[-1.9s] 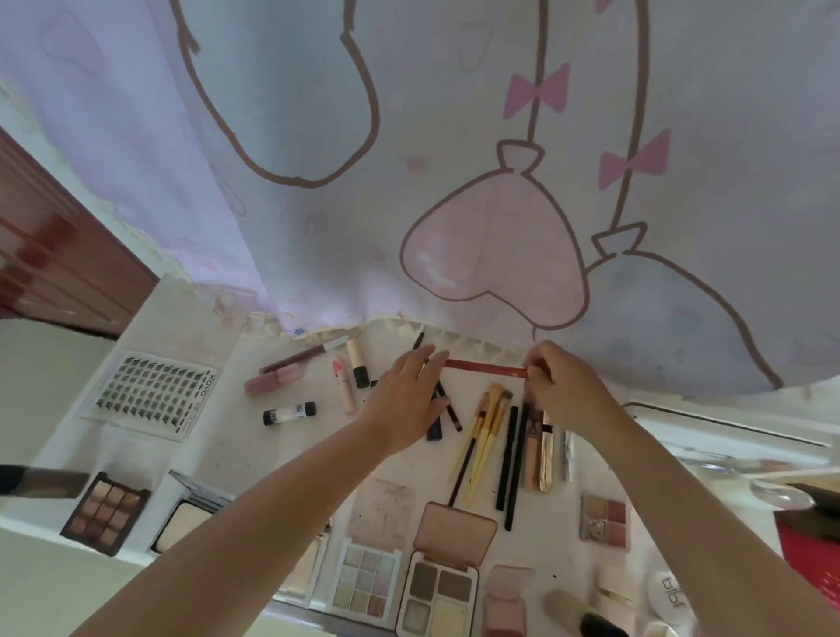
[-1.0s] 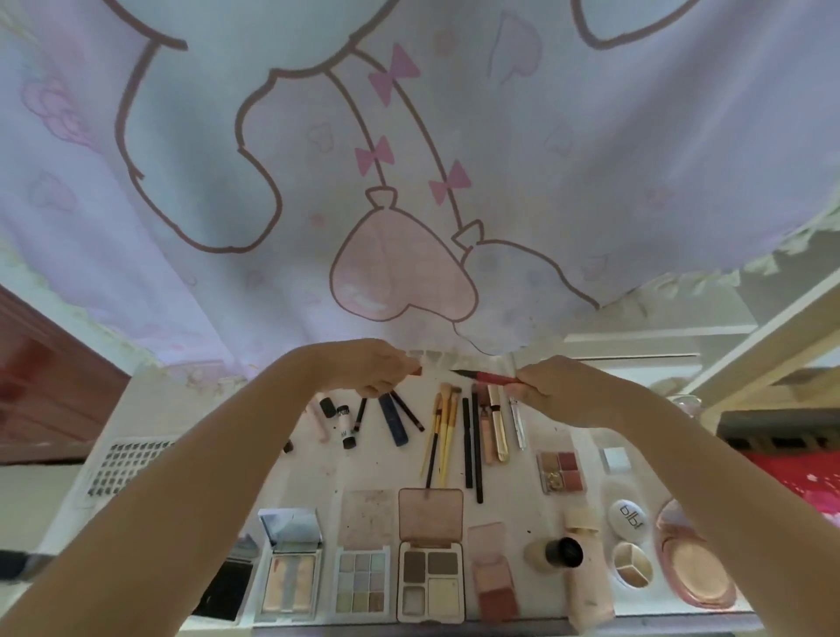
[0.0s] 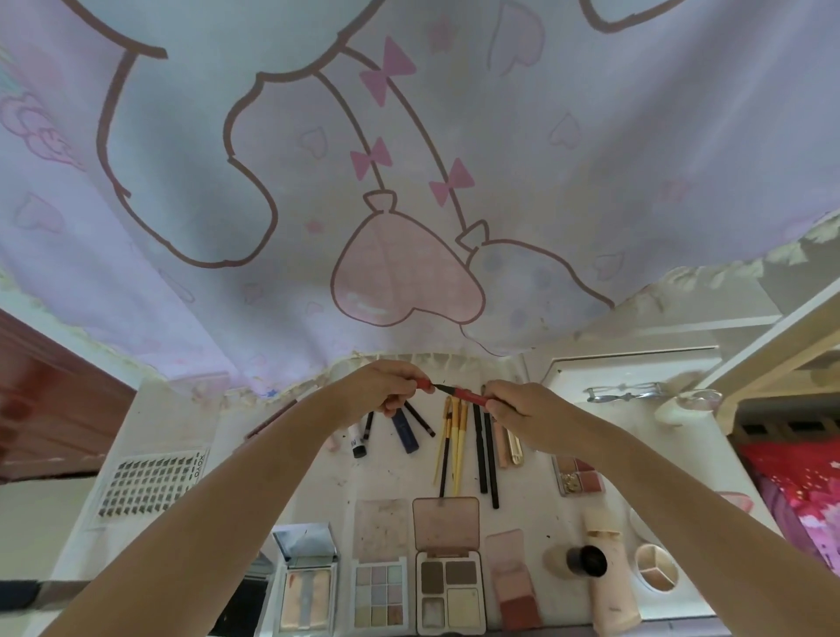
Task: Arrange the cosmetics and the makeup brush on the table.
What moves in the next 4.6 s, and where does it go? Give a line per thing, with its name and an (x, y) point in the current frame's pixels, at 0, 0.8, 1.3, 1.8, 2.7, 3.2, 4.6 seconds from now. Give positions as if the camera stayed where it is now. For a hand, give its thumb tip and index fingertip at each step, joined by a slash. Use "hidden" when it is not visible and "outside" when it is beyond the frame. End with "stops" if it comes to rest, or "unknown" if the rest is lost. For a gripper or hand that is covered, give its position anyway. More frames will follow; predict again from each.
red makeup pencil: (467, 395) (472, 446) (477, 443) (468, 451) stops
slim black makeup pencil: (419, 418) (419, 418) (419, 418) (419, 418) (405, 394) (419, 376) (466, 354)
left hand: (409, 388)/(430, 392) (457, 413)/(470, 423) (466, 418)/(487, 424) (408, 408)/(416, 403) (361, 436)/(368, 425) (399, 380)/(401, 375) (416, 332)/(425, 334)
right hand: (478, 401)/(480, 415) (466, 451)/(468, 470) (471, 449)/(479, 462) (451, 423)/(457, 432) (416, 411)/(417, 407) (424, 370)/(421, 381) (500, 368)/(508, 391)

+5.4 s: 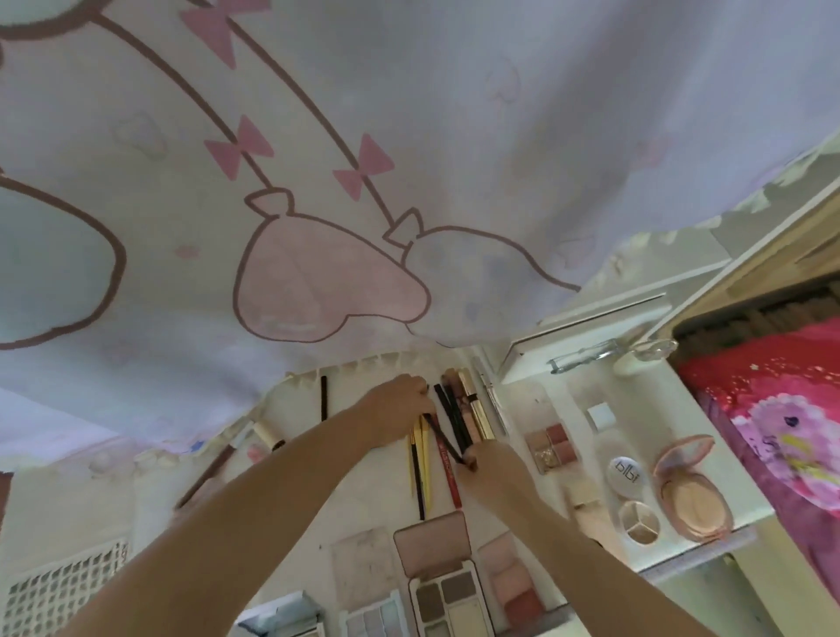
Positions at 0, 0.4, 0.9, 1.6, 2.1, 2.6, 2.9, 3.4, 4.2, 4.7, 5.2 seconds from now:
long black makeup pencil: (324, 401) (324, 401) (324, 401) (324, 424) (317, 418) (448, 353) (486, 330) (437, 364) (444, 444) (452, 446) hidden
left hand: (410, 406)/(436, 398) (434, 410)/(448, 407) (353, 406)/(368, 382) (222, 502)/(227, 469) (282, 431)/(270, 443) (335, 362)/(290, 394) (335, 347)/(306, 384) (355, 384)/(355, 376) (412, 410)/(436, 411) (431, 407)/(449, 404) (296, 416)/(302, 412)
right hand: (453, 456)/(457, 469) (455, 463)/(462, 469) (410, 445)/(422, 441) (313, 424)/(317, 421) (306, 417)/(313, 435) (504, 354)/(551, 399) (535, 346)/(561, 394) (477, 373)/(524, 411) (444, 454)/(452, 464) (449, 463)/(459, 469) (391, 432)/(397, 427)

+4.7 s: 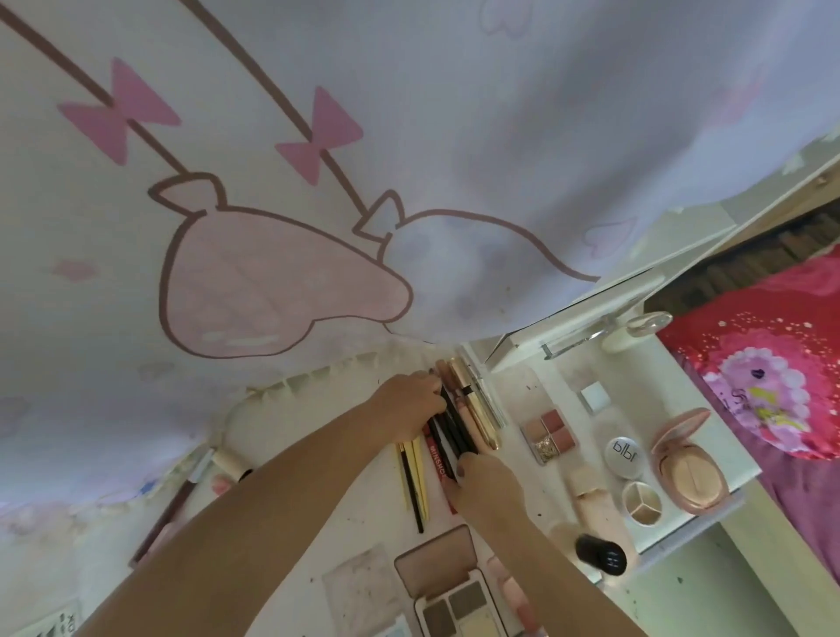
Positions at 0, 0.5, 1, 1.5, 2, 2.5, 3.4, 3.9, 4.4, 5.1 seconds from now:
navy blue lipstick: (343, 453) (343, 453) (319, 456) (301, 471) (240, 570) (302, 545) (336, 404) stops
white tube with black ends: (295, 494) (295, 494) (295, 494) (295, 494) (295, 494) (295, 494) (295, 494) (300, 481) (252, 488) (203, 520)
left hand: (418, 407)/(436, 400) (265, 439)/(272, 432) (282, 523)/(245, 473) (107, 626)/(90, 596) (152, 630)/(157, 598) (293, 552)/(300, 521) (345, 414)/(340, 417) (249, 448)/(257, 421) (228, 481)/(243, 464) (180, 466)/(198, 526)
right hand: (444, 467)/(454, 470) (378, 444)/(383, 435) (328, 457)/(326, 444) (282, 505)/(278, 490) (220, 605)/(204, 603) (305, 552)/(300, 523) (381, 482)/(374, 425) (297, 488)/(326, 472) (275, 471)/(265, 496) (207, 503)/(239, 528)

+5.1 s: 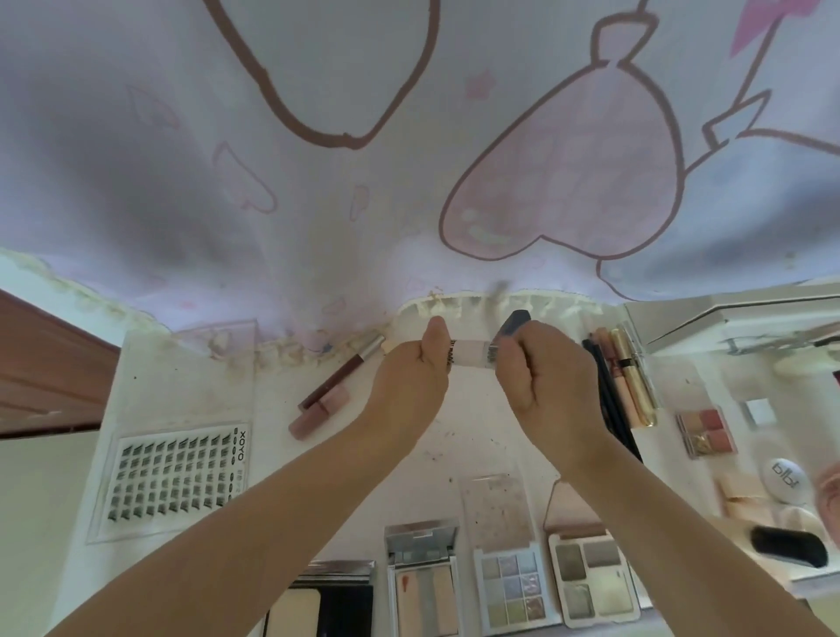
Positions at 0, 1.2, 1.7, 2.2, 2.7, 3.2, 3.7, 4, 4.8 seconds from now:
white tube with black ends: (471, 353) (698, 85) (614, 271) (483, 339) (477, 340) (485, 338) stops
pink lip gloss tube: (395, 385) (395, 385) (395, 385) (395, 385) (395, 385) (398, 387) (401, 389) (455, 405) (498, 403)
left hand: (436, 311)/(442, 366) (541, 101)/(597, 98) (547, 305)/(576, 292) (475, 365)/(480, 356) (471, 343)/(469, 355) (431, 341)/(434, 320) (347, 388)/(350, 361) (429, 410)/(424, 411) (453, 399)/(436, 410)
right hand: (503, 330)/(504, 369) (709, 127)/(771, 57) (634, 250)/(651, 217) (572, 373)/(556, 359) (552, 421)/(538, 393) (499, 402)/(498, 388) (419, 392)/(425, 391) (472, 398)/(465, 408) (660, 374)/(646, 382)

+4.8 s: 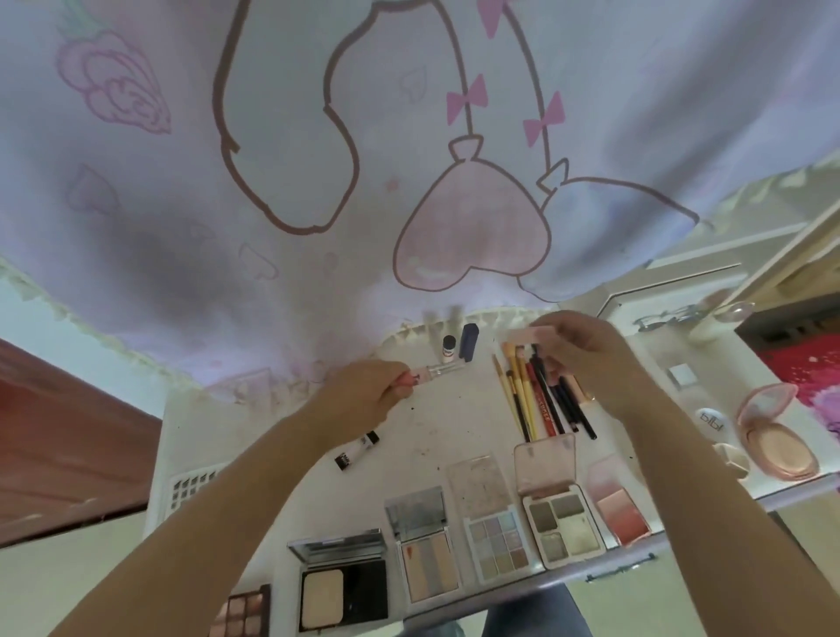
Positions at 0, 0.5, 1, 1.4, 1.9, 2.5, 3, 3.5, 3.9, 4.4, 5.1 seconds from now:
pink lip gloss tube: (433, 373) (438, 394) (468, 404) (472, 407) (474, 369) (477, 370) (481, 363) stops
beige concealer with black cap: (394, 378) (394, 378) (394, 378) (394, 378) (394, 378) (394, 378) (398, 373) (383, 400) (428, 323) (464, 272) (434, 217)
left hand: (410, 382)/(402, 394) (422, 402)/(408, 426) (443, 411)/(432, 424) (463, 419)/(460, 415) (477, 376)/(476, 381) (472, 380)/(469, 371) (363, 430)/(362, 405) (365, 417)/(366, 393) (383, 297)/(398, 321) (404, 226)/(425, 262) (397, 214)/(394, 239)
right hand: (537, 337)/(523, 342) (507, 370)/(493, 371) (491, 392)/(483, 395) (491, 398)/(484, 384) (516, 394)/(512, 358) (509, 409)/(507, 372) (401, 394)/(412, 380) (398, 383)/(397, 397) (437, 279)/(445, 339) (496, 235)/(507, 299) (475, 205)/(443, 184)

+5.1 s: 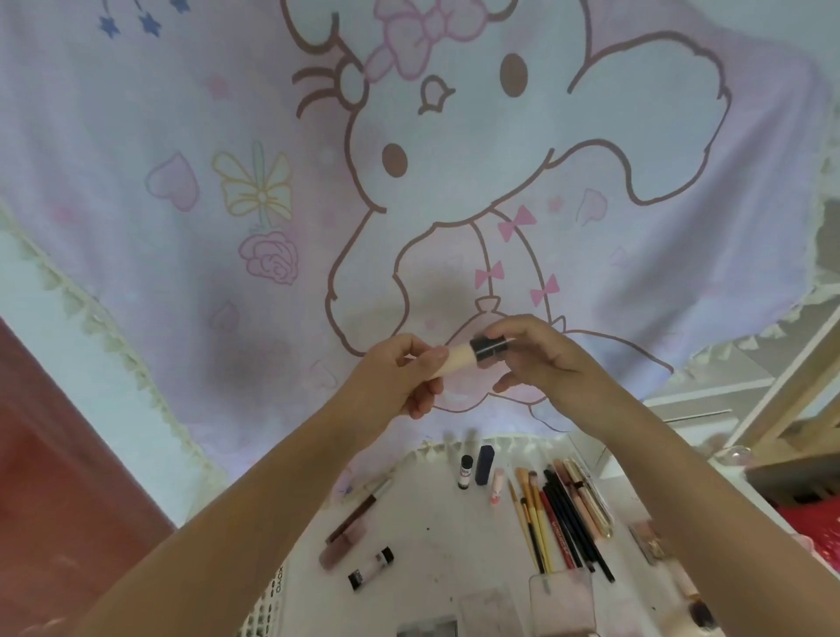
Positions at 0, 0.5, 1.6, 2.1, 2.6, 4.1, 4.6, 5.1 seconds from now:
beige concealer with black cap: (466, 355) (463, 352) (456, 378) (454, 477) (467, 508) hidden (457, 484) (457, 484)
white tube with black ends: (370, 569) (370, 569) (370, 569) (370, 569) (370, 569) (415, 469) (449, 432) (446, 418)
left hand: (443, 352)/(440, 368) (437, 354)/(431, 364) (431, 381)/(440, 396) (459, 498)/(462, 493) (472, 512)/(472, 512) (409, 471)/(412, 455) (429, 404)/(415, 450) (412, 397)/(404, 442)
right hand: (496, 350)/(477, 338) (481, 330)/(464, 334) (505, 380)/(491, 359) (530, 527)/(527, 511) (526, 546)/(521, 519) (422, 445)/(436, 489) (466, 404)/(476, 449) (452, 397)/(460, 423)

